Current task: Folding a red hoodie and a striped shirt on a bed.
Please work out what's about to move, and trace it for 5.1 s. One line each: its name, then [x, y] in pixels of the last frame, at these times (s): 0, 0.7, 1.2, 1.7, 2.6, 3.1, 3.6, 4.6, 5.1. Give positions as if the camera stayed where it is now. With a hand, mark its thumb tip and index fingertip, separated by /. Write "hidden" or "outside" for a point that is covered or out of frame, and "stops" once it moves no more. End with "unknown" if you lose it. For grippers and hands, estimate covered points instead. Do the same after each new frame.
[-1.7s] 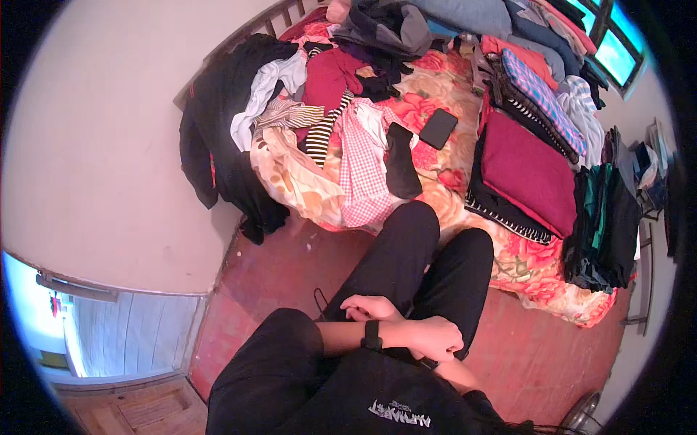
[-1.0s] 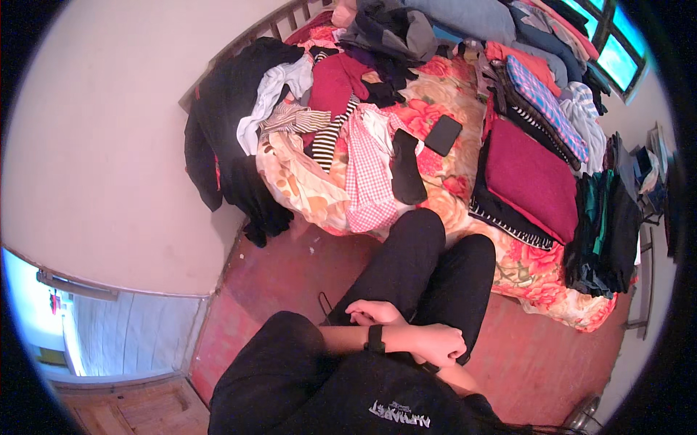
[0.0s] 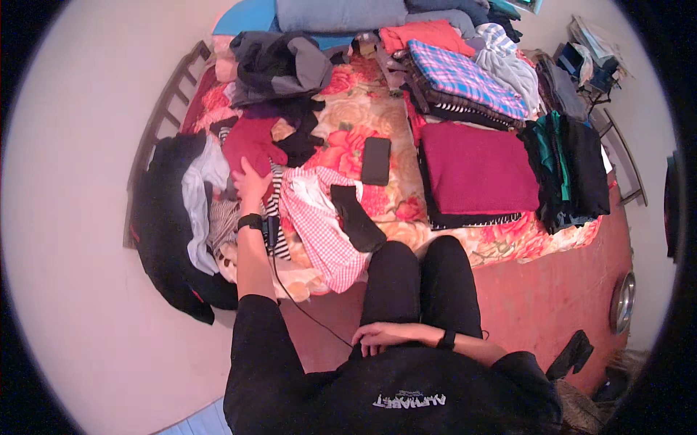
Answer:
red sweater with heart logo: [253, 146] [227, 129] [410, 310] [402, 295] [366, 319] [348, 331] [364, 372] outside outside
left hand: [267, 175]/[244, 157] [172, 94]/[178, 84] [407, 304]/[425, 299] [348, 315]/[353, 306] [302, 293]/[327, 267] [278, 309]/[307, 279] [330, 385]/[326, 324] unknown
right hand: [361, 344]/[353, 345] [358, 342]/[348, 344] [384, 237]/[353, 243] [408, 307]/[406, 263] [421, 358]/[419, 360] [365, 284]/[333, 281] [325, 254]/[330, 246] unknown

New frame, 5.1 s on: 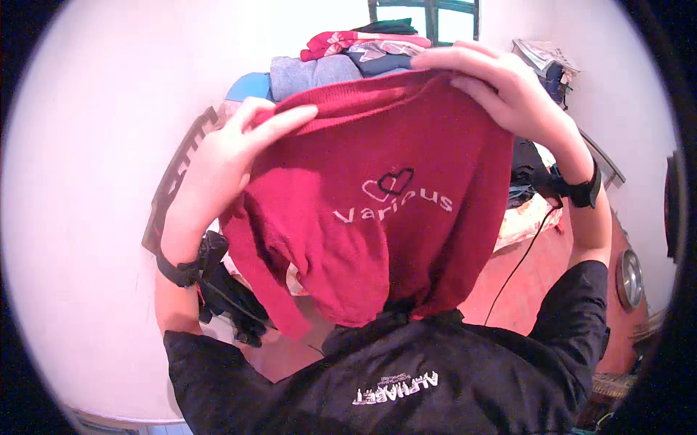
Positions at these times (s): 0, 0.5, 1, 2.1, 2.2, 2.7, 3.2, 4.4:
red sweater with heart logo: [376, 201] [373, 190] [374, 132] [409, 332] [405, 333] [386, 172] [398, 167] [393, 222]
left hand: [252, 136]/[297, 106] [245, 146]/[251, 112] [150, 31]/outside [285, 425]/[301, 403] [275, 419]/[290, 397] [108, 127]/[105, 100] [170, 72]/[173, 49] [314, 242]/[309, 232]
right hand: [459, 81]/[428, 63] [473, 97]/[469, 75] [529, 2]/outside [539, 357]/[511, 359] [537, 363]/[518, 364] [607, 68]/[606, 50] [552, 37]/[549, 10] [464, 222]/[474, 211]

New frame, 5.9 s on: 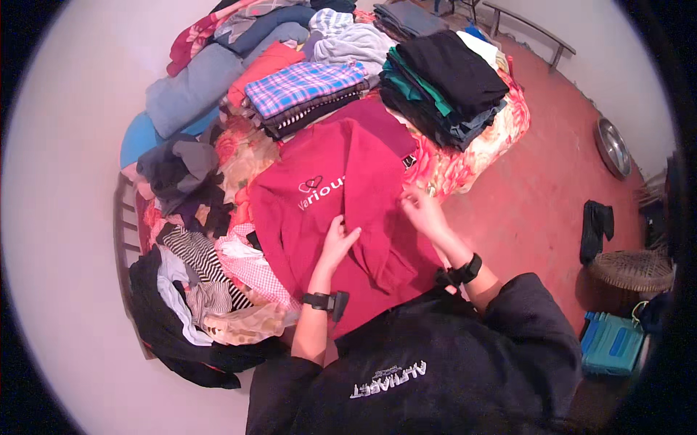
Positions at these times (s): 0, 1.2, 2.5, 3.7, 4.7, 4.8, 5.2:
red sweater with heart logo: [346, 217] [345, 218] [360, 215] [341, 220] [340, 229] stops
left hand: [358, 229]/[350, 216] [337, 274]/[341, 269] [359, 154]/[343, 130] [360, 260]/[350, 257] [315, 293]/[309, 287] [304, 298]/[295, 293] [302, 295]/[297, 296]
right hand: [402, 200]/[402, 198] [390, 174]/[391, 156] [398, 177]/[400, 167] [391, 223]/[398, 226] [382, 269]/[372, 239] [384, 280]/[373, 252] [386, 292]/[372, 269]

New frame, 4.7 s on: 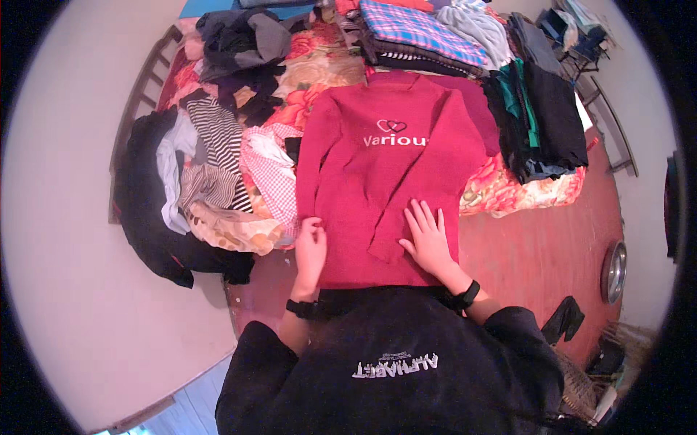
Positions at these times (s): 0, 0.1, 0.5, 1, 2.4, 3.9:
red sweater with heart logo: [383, 183] [383, 182] [384, 181] [389, 179] [392, 168] [387, 181]
left hand: [323, 231]/[319, 223] [307, 230]/[300, 221] [303, 226]/[297, 224] [259, 191]/[258, 189] [339, 176]/[331, 157] [331, 175]/[315, 161]
right hand: [402, 242]/[410, 210] [397, 254]/[403, 222] [392, 266]/[392, 238] [375, 243]/[369, 225] [378, 180]/[379, 159] [365, 160]/[362, 142]

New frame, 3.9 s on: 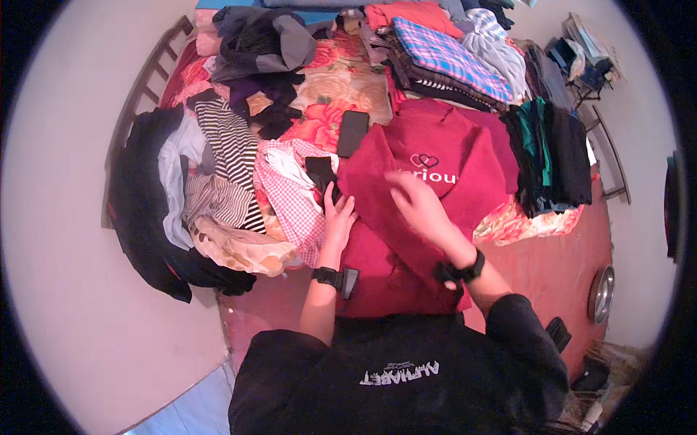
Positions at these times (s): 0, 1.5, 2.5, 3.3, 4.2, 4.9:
red sweater with heart logo: [412, 212] [412, 211] [415, 210] [414, 204] [407, 264] [399, 258]
left hand: [352, 199]/[334, 182] [367, 195]/[357, 174] [355, 151]/[354, 139] [343, 121]/[345, 118] [337, 306]/[345, 300] [323, 216]/[319, 207]
right hand: [396, 191]/[394, 172] [427, 265]/[430, 239] [494, 153]/[495, 141] [483, 128]/[484, 126] [473, 305]/[470, 300] [473, 229]/[474, 229]

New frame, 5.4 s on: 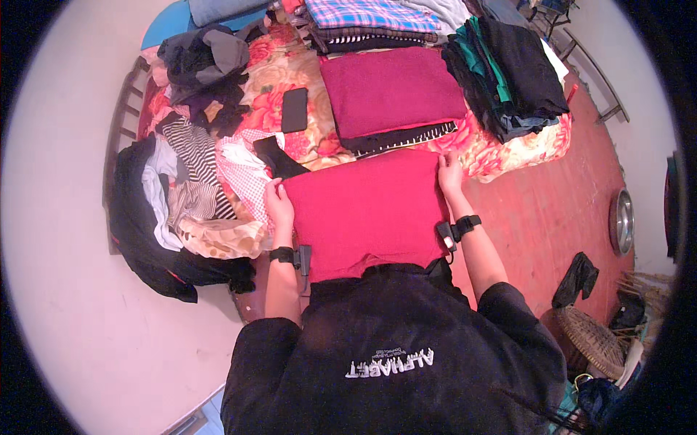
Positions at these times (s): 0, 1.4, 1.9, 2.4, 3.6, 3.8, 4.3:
red sweater with heart logo: [366, 213] [369, 213] [334, 221] [328, 226] [326, 223] [327, 222] [385, 198]
left hand: [282, 186]/[279, 180] [295, 213]/[296, 206] [291, 213]/[284, 203] [310, 239]/[291, 217] [293, 204]/[295, 199] [294, 195]/[287, 189] [329, 227]/[307, 201]
right hand: [441, 157]/[446, 154] [444, 188]/[433, 188] [350, 193]/[358, 156] [324, 219]/[321, 206] [354, 223]/[348, 221] [353, 235]/[349, 221] [439, 190]/[427, 161]

